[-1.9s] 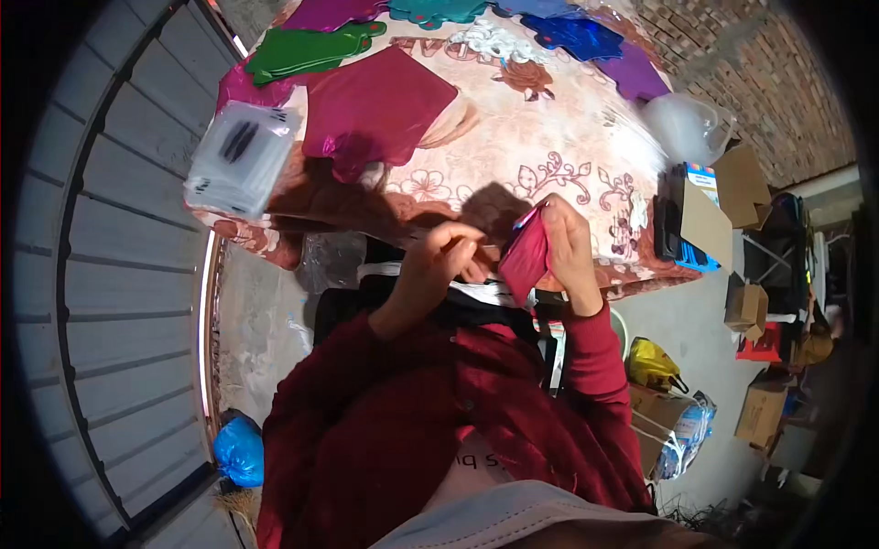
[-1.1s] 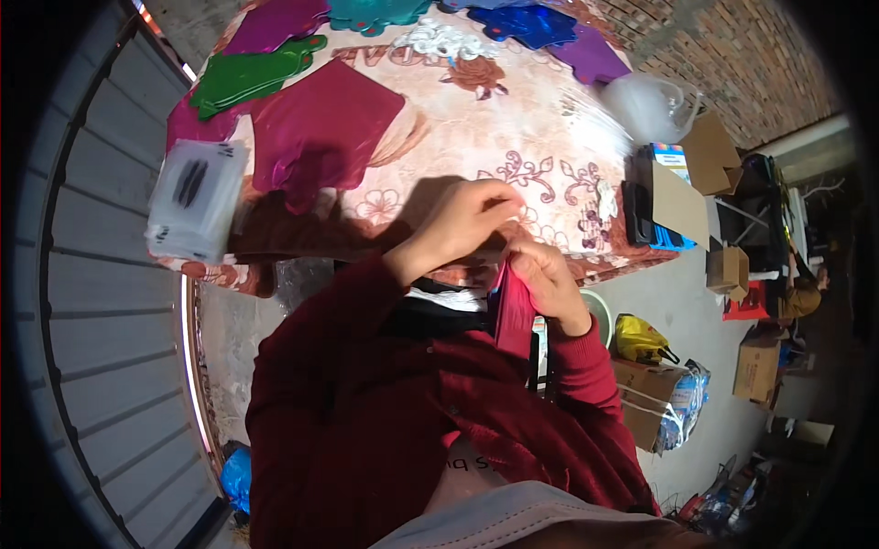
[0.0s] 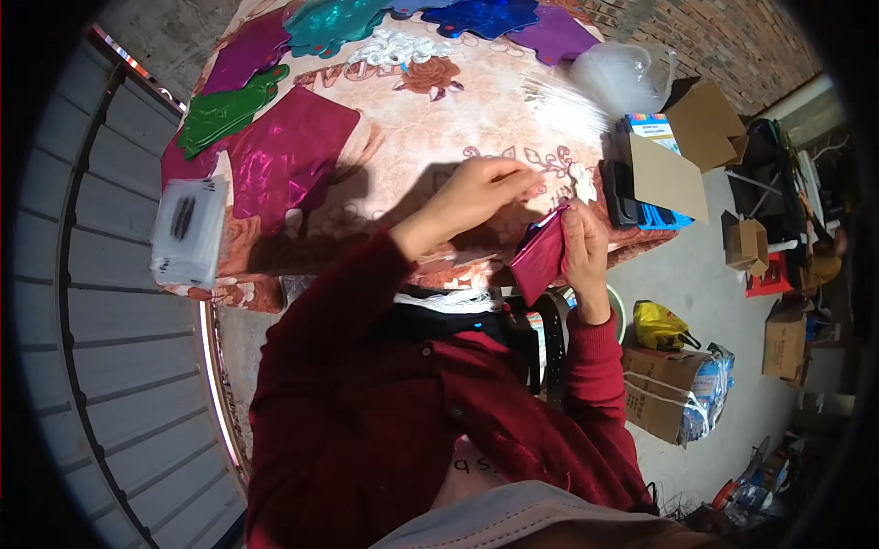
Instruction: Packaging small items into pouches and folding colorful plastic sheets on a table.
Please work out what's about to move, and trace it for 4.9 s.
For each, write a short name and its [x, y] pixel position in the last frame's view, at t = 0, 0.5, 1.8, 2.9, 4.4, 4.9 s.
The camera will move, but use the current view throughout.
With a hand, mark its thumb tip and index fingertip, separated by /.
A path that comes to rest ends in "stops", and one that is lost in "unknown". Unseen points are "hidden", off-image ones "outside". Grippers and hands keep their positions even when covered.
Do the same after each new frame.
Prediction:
folded pink foil balloon bundle: [540, 258] [480, 270] [440, 264] [439, 223] [435, 224] [410, 311]
cardboard backing card with blue printed flap: [668, 177] [668, 177] [668, 177] [668, 177] [690, 187] [449, 171]
left hand: [532, 184]/[538, 182] [470, 232]/[479, 236] [431, 235]/[432, 230] [419, 193]/[421, 197] [418, 195]/[421, 202] [402, 288]/[395, 278]
right hand: [567, 210]/[558, 229] [493, 219]/[498, 234] [440, 216]/[449, 222] [589, 186]/[595, 183] [731, 202]/[723, 196] [471, 125]/[470, 132]

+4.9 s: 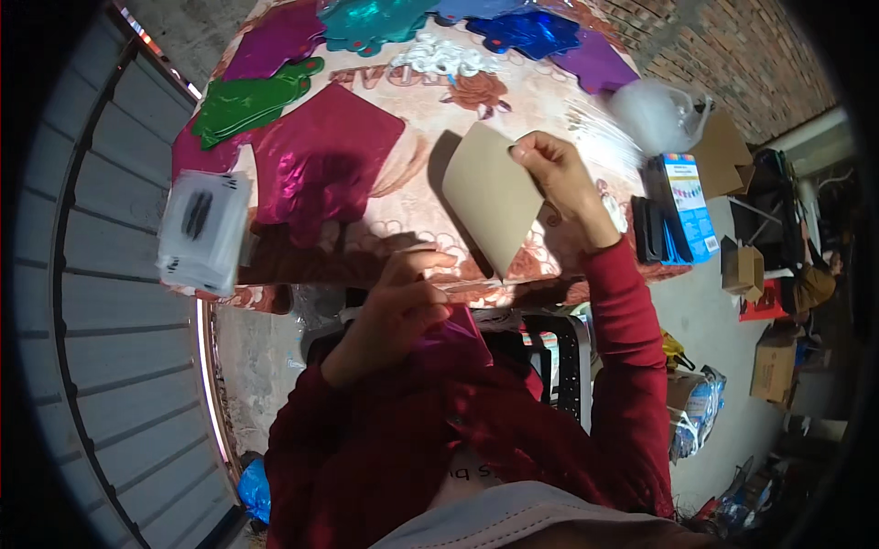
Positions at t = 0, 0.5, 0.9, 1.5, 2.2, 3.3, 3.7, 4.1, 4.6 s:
folded pink foil balloon bundle: [453, 339] [449, 342] [441, 323] [441, 320] [459, 234] [458, 232] [457, 234] [458, 234] [479, 207]
cardboard backing card with blue printed flap: [492, 196] [449, 220] [445, 222] [440, 229] [448, 228] [450, 234] [449, 236] [450, 235] [458, 217]
left hand: [444, 315]/[439, 305] [445, 328]/[437, 322] [440, 305]/[438, 305] [439, 302]/[439, 303] [443, 195]/[444, 201] [446, 190]/[446, 187] [471, 181]/[466, 182] [478, 180]/[474, 181] [456, 199]/[458, 175]
right hand: [516, 151]/[514, 157] [498, 172]/[506, 172] [494, 190]/[501, 171] [483, 206]/[491, 185] [493, 199]/[492, 201] [483, 206]/[480, 200] [480, 205]/[477, 202] [491, 229]/[486, 227] [495, 193]/[492, 196]

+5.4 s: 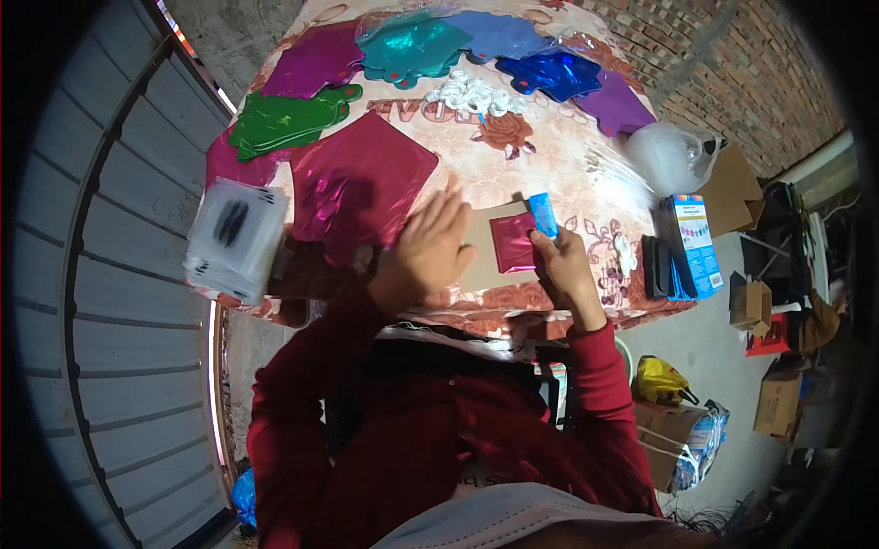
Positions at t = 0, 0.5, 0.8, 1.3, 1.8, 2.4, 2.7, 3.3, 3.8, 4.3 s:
cardboard backing card with blue printed flap: [494, 246] [489, 258] [499, 253] [508, 243] [504, 242] [497, 237] [496, 237] [498, 238] [501, 239] [510, 237]
small white ribbon coil: hidden hidden [425, 117] [482, 224] [477, 241] [487, 230] hidden hidden hidden hidden
left hand: [471, 247]/[466, 201] [428, 98]/[421, 84] [420, 124]/[421, 118] [469, 226]/[483, 217] [476, 232]/[482, 227] [473, 226]/[473, 203] [479, 208]/[495, 216] [484, 227]/[492, 225] [486, 205]/[486, 205] [453, 261]/[451, 231]

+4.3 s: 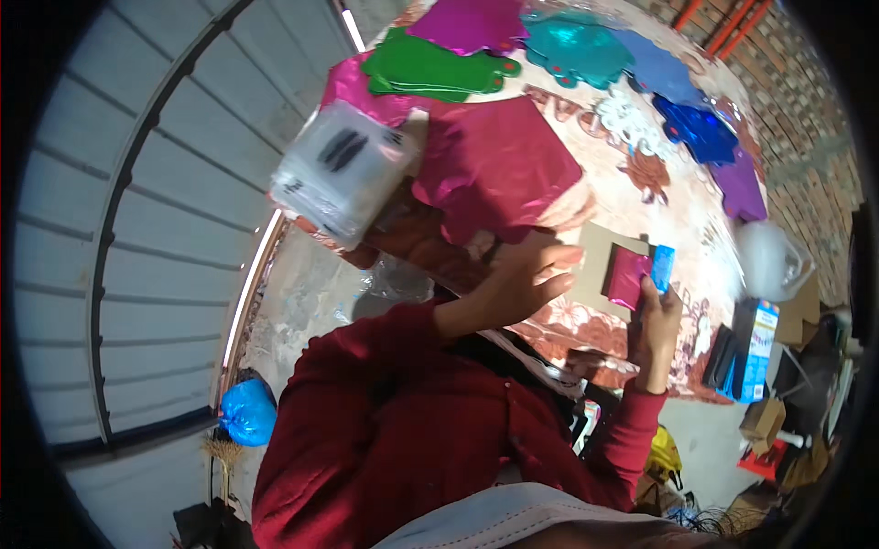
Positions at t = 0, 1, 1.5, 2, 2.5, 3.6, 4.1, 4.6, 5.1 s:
folded pink foil balloon bundle: [629, 277] [647, 283] [681, 329] [672, 341] [667, 336] [641, 315] [634, 305] [621, 295] [617, 293]
cardboard backing card with blue printed flap: [617, 273] [630, 275] [663, 324] [656, 338] [651, 334] [625, 309] [620, 300] [608, 292] [603, 291]
clear plastic pouch: [343, 167] [449, 169] [585, 249] [583, 287] [567, 289] [563, 287] [562, 284] [565, 289] [558, 296]
left hand: [573, 282]/[577, 250] [458, 223]/[463, 217] [563, 285]/[586, 266] [564, 337]/[584, 288] [547, 344]/[569, 298] [544, 345]/[561, 300] [559, 329]/[576, 280] [570, 318]/[586, 266] [567, 279]/[594, 248]
right hand: [645, 278]/[644, 287] [662, 284]/[657, 293] [697, 331]/[692, 323] [691, 339]/[686, 344] [684, 329]/[683, 337] [659, 313]/[654, 316] [653, 306]/[647, 312] [642, 294]/[636, 299] [636, 289]/[633, 293]

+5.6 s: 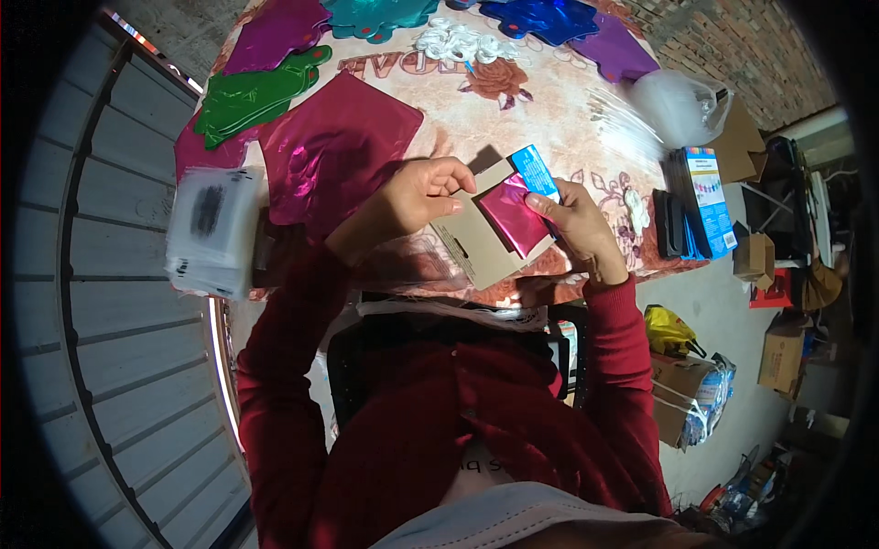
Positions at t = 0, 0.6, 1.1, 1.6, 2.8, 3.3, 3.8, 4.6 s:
folded pink foil balloon bundle: [515, 211] [505, 215] [499, 219] [497, 218] [491, 226] [488, 227] [486, 180] [429, 172]
cardboard backing card with blue printed flap: [497, 220] [488, 229] [484, 234] [484, 234] [477, 242] [475, 236] [465, 174] [413, 154]
clear plastic pouch: [446, 250] [453, 273] [458, 281] [458, 276] [450, 285] [445, 271] [403, 166] [373, 132]
left hand: [460, 205]/[480, 179] [457, 218]/[458, 211] [468, 233]/[463, 227] [473, 236]/[468, 233] [483, 256]/[479, 184] [472, 222]/[455, 169] [457, 210]/[440, 173] [437, 195]/[434, 166]
right hand: [527, 196]/[518, 193] [517, 203]/[521, 203] [516, 203]/[522, 193] [514, 201]/[520, 193] [507, 211]/[513, 204] [504, 210]/[509, 209] [507, 183]/[501, 188] [454, 185]/[444, 183]

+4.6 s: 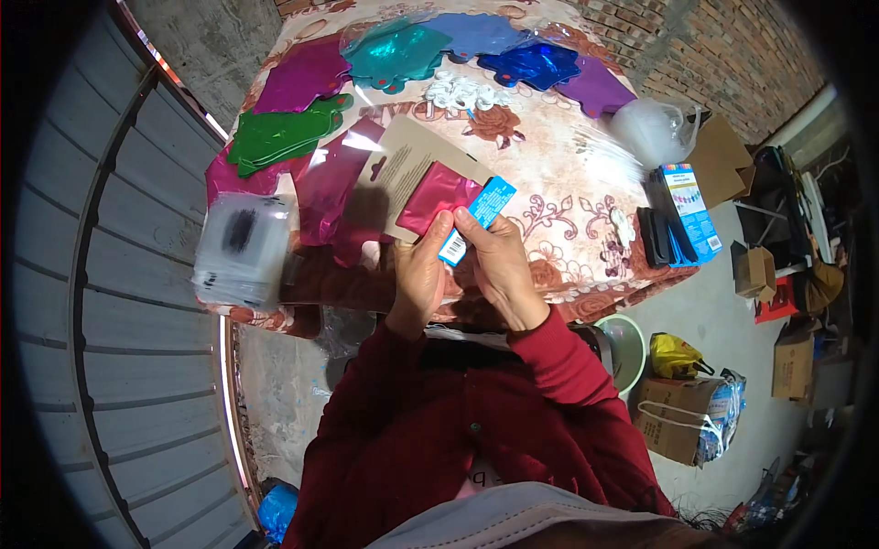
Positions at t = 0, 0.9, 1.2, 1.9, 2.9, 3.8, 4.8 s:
folded pink foil balloon bundle: [439, 200] [421, 216] [398, 215] [427, 222] [439, 213] [471, 196] [459, 180]
cardboard backing card with blue printed flap: [426, 185] [397, 194] [379, 193] [412, 198] [426, 191] [468, 180] [460, 167]
clear plastic pouch: [393, 167] [378, 181] [366, 184] [405, 188] [422, 185] [468, 177] [460, 167]
left hand: [446, 220]/[442, 197] [435, 233]/[449, 234] [407, 237]/[414, 236] [414, 258]/[437, 257] [419, 258]/[443, 255] [451, 236]/[464, 231] [442, 218]/[460, 218]
right hand: [460, 210]/[452, 209] [449, 228]/[446, 235] [481, 229]/[494, 194] [489, 236]/[484, 235] [496, 228]/[499, 239] [511, 233]/[515, 247] [618, 201]/[621, 184]

